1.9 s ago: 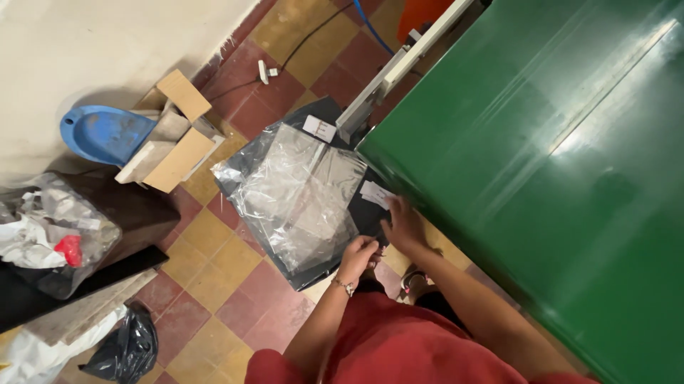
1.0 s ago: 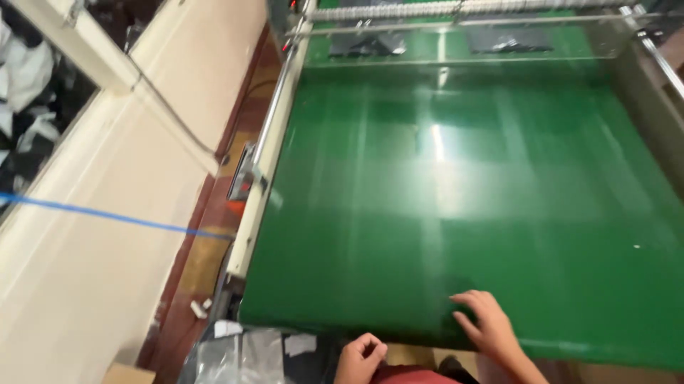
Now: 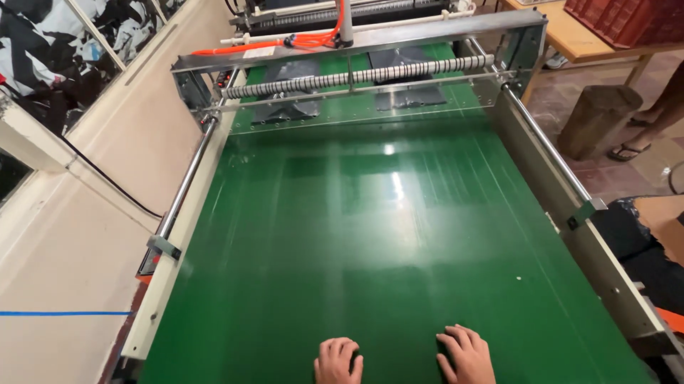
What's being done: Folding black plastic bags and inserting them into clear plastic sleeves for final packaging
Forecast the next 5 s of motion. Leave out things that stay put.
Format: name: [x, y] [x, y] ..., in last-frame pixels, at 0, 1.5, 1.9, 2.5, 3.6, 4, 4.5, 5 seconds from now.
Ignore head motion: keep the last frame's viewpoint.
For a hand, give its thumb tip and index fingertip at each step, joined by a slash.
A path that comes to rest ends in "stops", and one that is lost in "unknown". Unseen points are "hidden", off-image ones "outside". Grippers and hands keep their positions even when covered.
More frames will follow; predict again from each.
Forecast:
left hand: [361, 357]/[357, 348] [361, 354]/[356, 350] [360, 354]/[357, 350] [360, 355]/[357, 351] [359, 355]/[356, 351] [359, 355]/[355, 350] [401, 365]/[398, 363] [407, 380]/[406, 377]

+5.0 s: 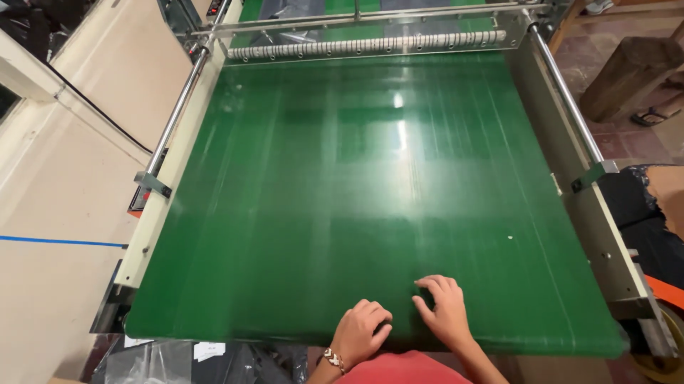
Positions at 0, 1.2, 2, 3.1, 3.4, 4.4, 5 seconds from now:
black plastic bag stack: [289, 23] [289, 23] [241, 200] [227, 197] [220, 236] [283, 257] [276, 256]
left hand: [388, 325]/[387, 323] [220, 297]/[216, 290] [235, 261]/[233, 256] [205, 282]/[208, 267] [179, 323]/[185, 311] [249, 224]/[247, 219] [275, 262]/[275, 256]
right hand: [415, 298]/[415, 286] [309, 229]/[319, 221] [292, 261]/[311, 259] [264, 251]/[267, 231] [298, 296]/[291, 282] [331, 218]/[339, 191] [330, 228]/[335, 202]

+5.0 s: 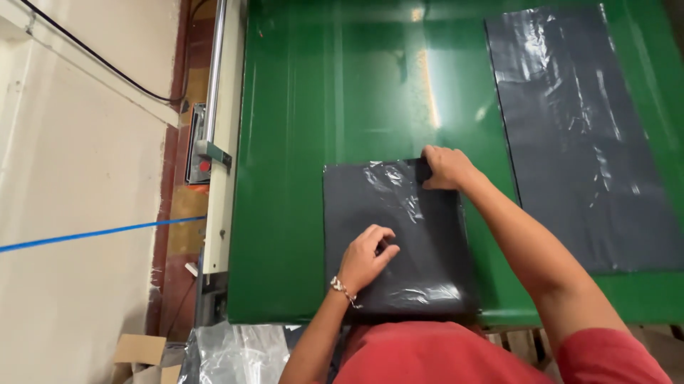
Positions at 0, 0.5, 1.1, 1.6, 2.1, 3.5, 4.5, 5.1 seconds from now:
black plastic bag stack: [395, 237] [398, 220] [399, 254] [401, 265] [399, 259] [353, 262] stops
black plastic bag stack: [577, 139] [577, 139] [577, 139] [577, 139] [577, 139] [564, 151] [588, 191] [522, 193]
left hand: [398, 245]/[393, 236] [355, 206]/[377, 210] [337, 232]/[338, 228] [377, 254]/[367, 228] [373, 290]/[352, 244] [455, 260]/[452, 242] [572, 300]/[565, 295] [498, 144]/[480, 145]
right hand: [425, 189]/[428, 158] [416, 159]/[415, 146] [446, 283]/[439, 277] [404, 286]/[408, 251] [433, 251]/[455, 216] [649, 251]/outside outside [615, 145]/[612, 145]

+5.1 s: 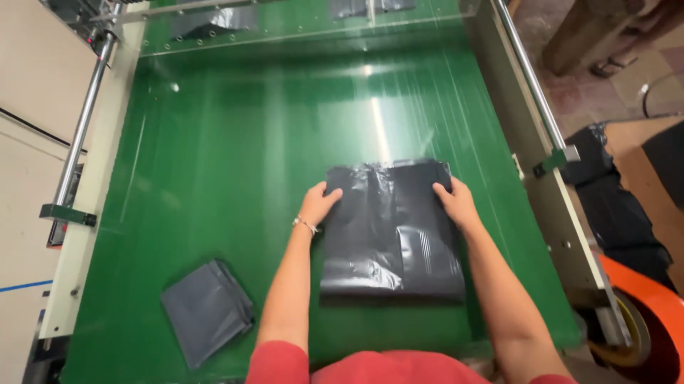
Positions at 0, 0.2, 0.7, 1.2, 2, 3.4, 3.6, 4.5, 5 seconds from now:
black plastic bag stack: [391, 230] [387, 230] [389, 230] [384, 244] [384, 276] [420, 290] [423, 294] [346, 346] [314, 314]
left hand: [341, 188]/[333, 190] [338, 194]/[330, 195] [378, 214]/[369, 200] [347, 212]/[374, 210] [386, 264]/[382, 238] [394, 263]/[379, 267] [402, 262]/[383, 258] [335, 304]/[325, 282] [184, 297]/[168, 277]
right hand: [434, 184]/[436, 185] [435, 182]/[437, 182] [413, 183]/[422, 167] [419, 209]/[417, 202] [363, 266]/[370, 237] [444, 306]/[442, 298] [443, 312]/[444, 307] [352, 323]/[363, 307] [347, 297]/[354, 287]

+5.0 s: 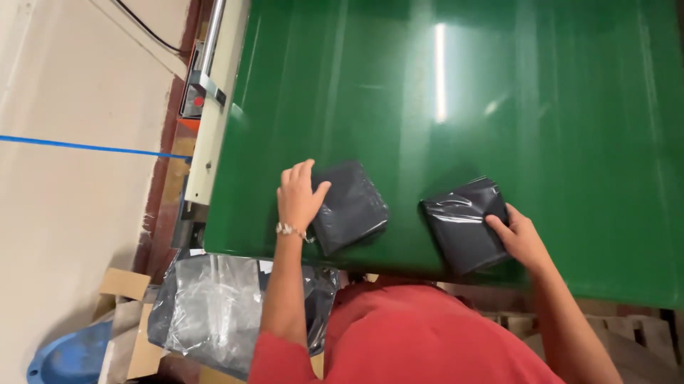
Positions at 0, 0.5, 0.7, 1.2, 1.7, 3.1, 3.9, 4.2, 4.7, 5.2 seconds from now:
black plastic bag stack: [348, 206] [373, 229] [444, 230] [466, 217] [456, 213] [478, 200] [507, 288] [498, 271] [499, 249] [454, 252]
black plastic bag stack: [468, 225] [453, 225] [477, 213] [473, 234] [459, 225] [479, 210] [504, 295] [494, 276] [496, 256] [452, 258]
clear plastic sleeve: hidden hidden hidden hidden hidden [240, 294] [430, 175] [436, 172] stops
left hand: [330, 186]/[316, 164] [364, 212]/[362, 194] [425, 209]/[423, 187] [456, 188]/[450, 172] [468, 188]/[451, 172] [227, 306]/[229, 306] [479, 198]/[466, 195] [454, 206]/[446, 196] [462, 180]/[457, 180] [483, 211]/[478, 198]
right hand: [487, 220]/[490, 213] [473, 216]/[478, 213] [471, 223]/[468, 211] [489, 200]/[475, 198] [465, 217]/[489, 181] [479, 193]/[481, 187] [528, 282]/[528, 260] [519, 272]/[521, 255] [511, 248]/[517, 249] [470, 248]/[481, 235]

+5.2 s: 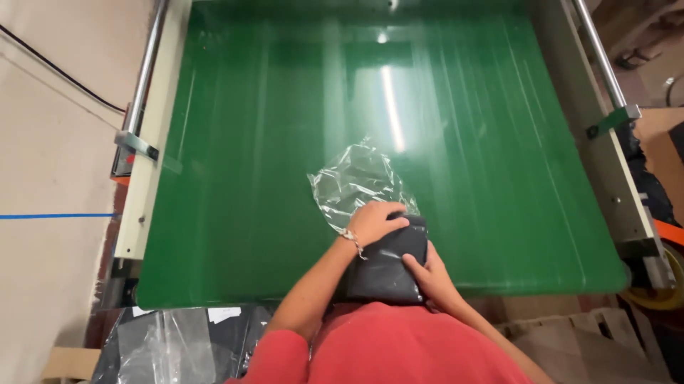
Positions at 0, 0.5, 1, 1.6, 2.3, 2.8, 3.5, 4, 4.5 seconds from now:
black plastic bag stack: [389, 261] [378, 260] [386, 247] [382, 239] [331, 232] stops
black plastic bag stack: [387, 268] [378, 267] [387, 255] [380, 247] [325, 239] stops
clear plastic sleeve: [359, 187] [371, 190] [370, 208] [345, 247] [339, 233] [343, 239] stops
left hand: [406, 218]/[403, 208] [416, 229]/[415, 226] [352, 240]/[344, 241] [315, 265]/[310, 268] [222, 314]/[206, 319] [208, 326]/[209, 323] [271, 279]/[268, 282] [160, 173]/[131, 168] [160, 169]/[133, 163]
right hand: [400, 255]/[410, 242] [394, 251]/[404, 235] [422, 215]/[428, 213] [437, 222]/[431, 221] [414, 221]/[413, 207] [443, 224]/[443, 215] [327, 289]/[329, 291] unknown

